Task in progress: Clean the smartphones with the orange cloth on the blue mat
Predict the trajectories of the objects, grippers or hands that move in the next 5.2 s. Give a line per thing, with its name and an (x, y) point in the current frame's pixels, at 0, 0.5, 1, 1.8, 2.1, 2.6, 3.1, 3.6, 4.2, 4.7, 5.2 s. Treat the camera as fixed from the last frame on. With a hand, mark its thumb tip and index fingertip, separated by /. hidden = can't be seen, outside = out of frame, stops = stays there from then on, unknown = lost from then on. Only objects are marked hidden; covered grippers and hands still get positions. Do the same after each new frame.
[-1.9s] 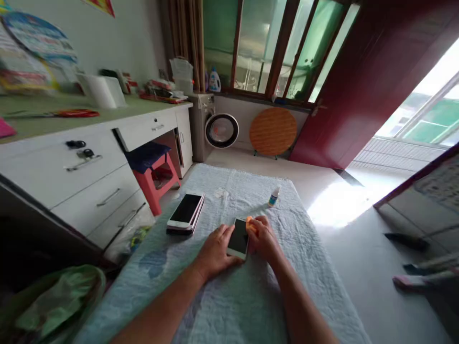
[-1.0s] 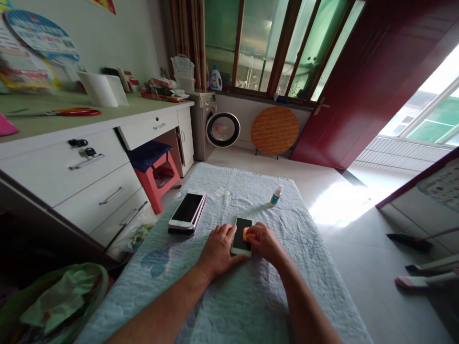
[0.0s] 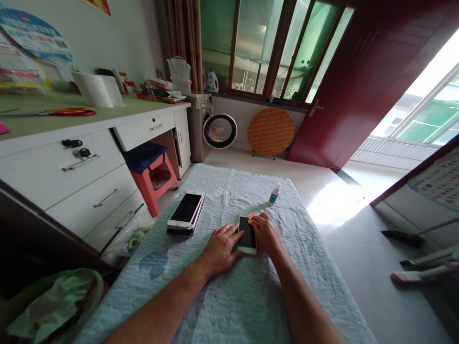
orange cloth: (252, 219) (242, 218) (257, 219) (257, 220) (257, 222) (252, 231) (245, 236) (247, 232) (245, 234) (245, 236) (239, 229)
left hand: (246, 254)/(245, 233) (250, 259)/(253, 235) (249, 258)/(248, 237) (250, 256)/(248, 236) (245, 252)/(243, 233) (254, 225)/(256, 220) (245, 224)/(246, 219) (241, 224)/(236, 207) (238, 226)/(242, 221) (235, 216)/(239, 221) (243, 226)/(240, 218)
right hand: (254, 223)/(249, 224) (243, 222)/(240, 226) (257, 221)/(254, 226) (260, 225)/(254, 227) (257, 219)/(253, 216) (250, 226)/(247, 214) (244, 233)/(243, 231) (254, 220)/(254, 221) (249, 231)/(244, 221) (249, 223)/(244, 223) (249, 224)/(252, 211)

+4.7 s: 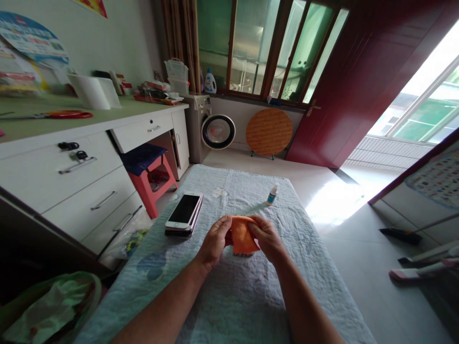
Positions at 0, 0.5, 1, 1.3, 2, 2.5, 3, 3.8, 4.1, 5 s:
orange cloth: (243, 236) (237, 229) (240, 230) (247, 226) (245, 233) (244, 235) (244, 233) (243, 235) stops
left hand: (233, 217)/(237, 221) (241, 226)/(239, 218) (236, 226)/(233, 213) (242, 228)/(240, 215) (242, 227)/(237, 228) (244, 228)/(241, 219) (242, 227)/(237, 230) (245, 235)/(243, 227) (243, 233)/(243, 226) (239, 226)/(239, 221)
right hand: (247, 223)/(242, 223) (247, 224)/(250, 211) (240, 237)/(232, 223) (248, 222)/(242, 221) (246, 227)/(245, 225) (244, 230)/(245, 221) (244, 226)/(247, 228) (247, 225)/(249, 213) (242, 230)/(237, 229) (246, 226)/(240, 226)

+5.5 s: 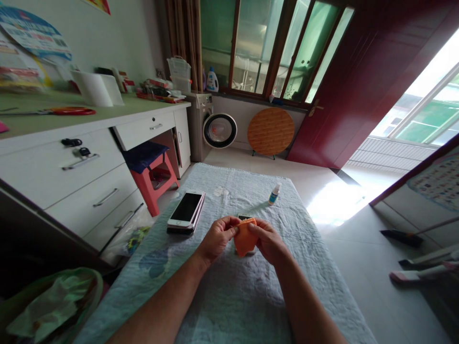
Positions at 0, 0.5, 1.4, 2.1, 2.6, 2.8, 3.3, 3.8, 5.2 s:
orange cloth: (245, 237) (244, 239) (247, 235) (248, 231) (250, 224) (250, 224) (251, 228) (246, 232) (249, 220)
left hand: (243, 228)/(243, 226) (243, 228)/(242, 224) (242, 225)/(238, 224) (239, 224)/(238, 224) (251, 254)/(243, 223) (251, 257)/(243, 224) (252, 254)/(243, 224) (251, 251)/(240, 222) (247, 252)/(241, 223)
right hand: (250, 225)/(244, 225) (243, 230)/(239, 228) (244, 225)/(245, 221) (244, 223)/(247, 222) (249, 223)/(249, 227) (248, 226)/(248, 226) (250, 229)/(248, 230) (245, 234)/(241, 237) (249, 226)/(244, 223)

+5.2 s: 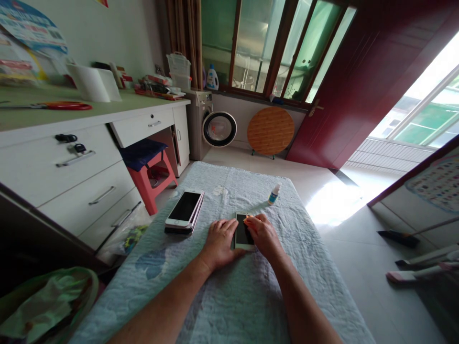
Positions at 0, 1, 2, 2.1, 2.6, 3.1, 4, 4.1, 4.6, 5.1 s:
orange cloth: (248, 220) (251, 218) (236, 216) (238, 215) (251, 216) (241, 215) (243, 231) (245, 227) (243, 223) (243, 234)
right hand: (249, 225)/(244, 223) (254, 219)/(248, 220) (239, 215)/(234, 220) (241, 214)/(236, 219) (252, 215)/(247, 218) (243, 216)/(239, 221) (247, 230)/(241, 233) (249, 225)/(242, 227) (244, 222)/(240, 228) (244, 233)/(239, 239)

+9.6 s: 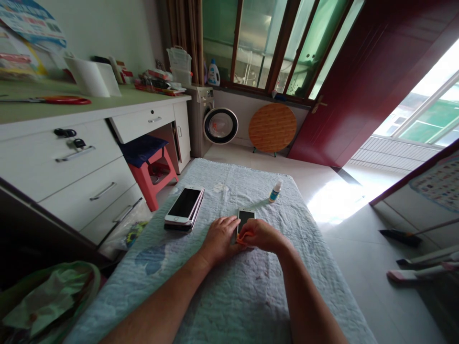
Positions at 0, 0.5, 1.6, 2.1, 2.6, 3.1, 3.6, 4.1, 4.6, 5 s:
orange cloth: (243, 238) (245, 240) (249, 242) (255, 240) (247, 235) (244, 227) stops
right hand: (247, 241)/(240, 243) (250, 240)/(243, 241) (253, 244)/(245, 246) (259, 241)/(252, 242) (251, 237)/(244, 237) (247, 228)/(241, 229) (249, 225)/(243, 227) (247, 227)/(242, 229) stops

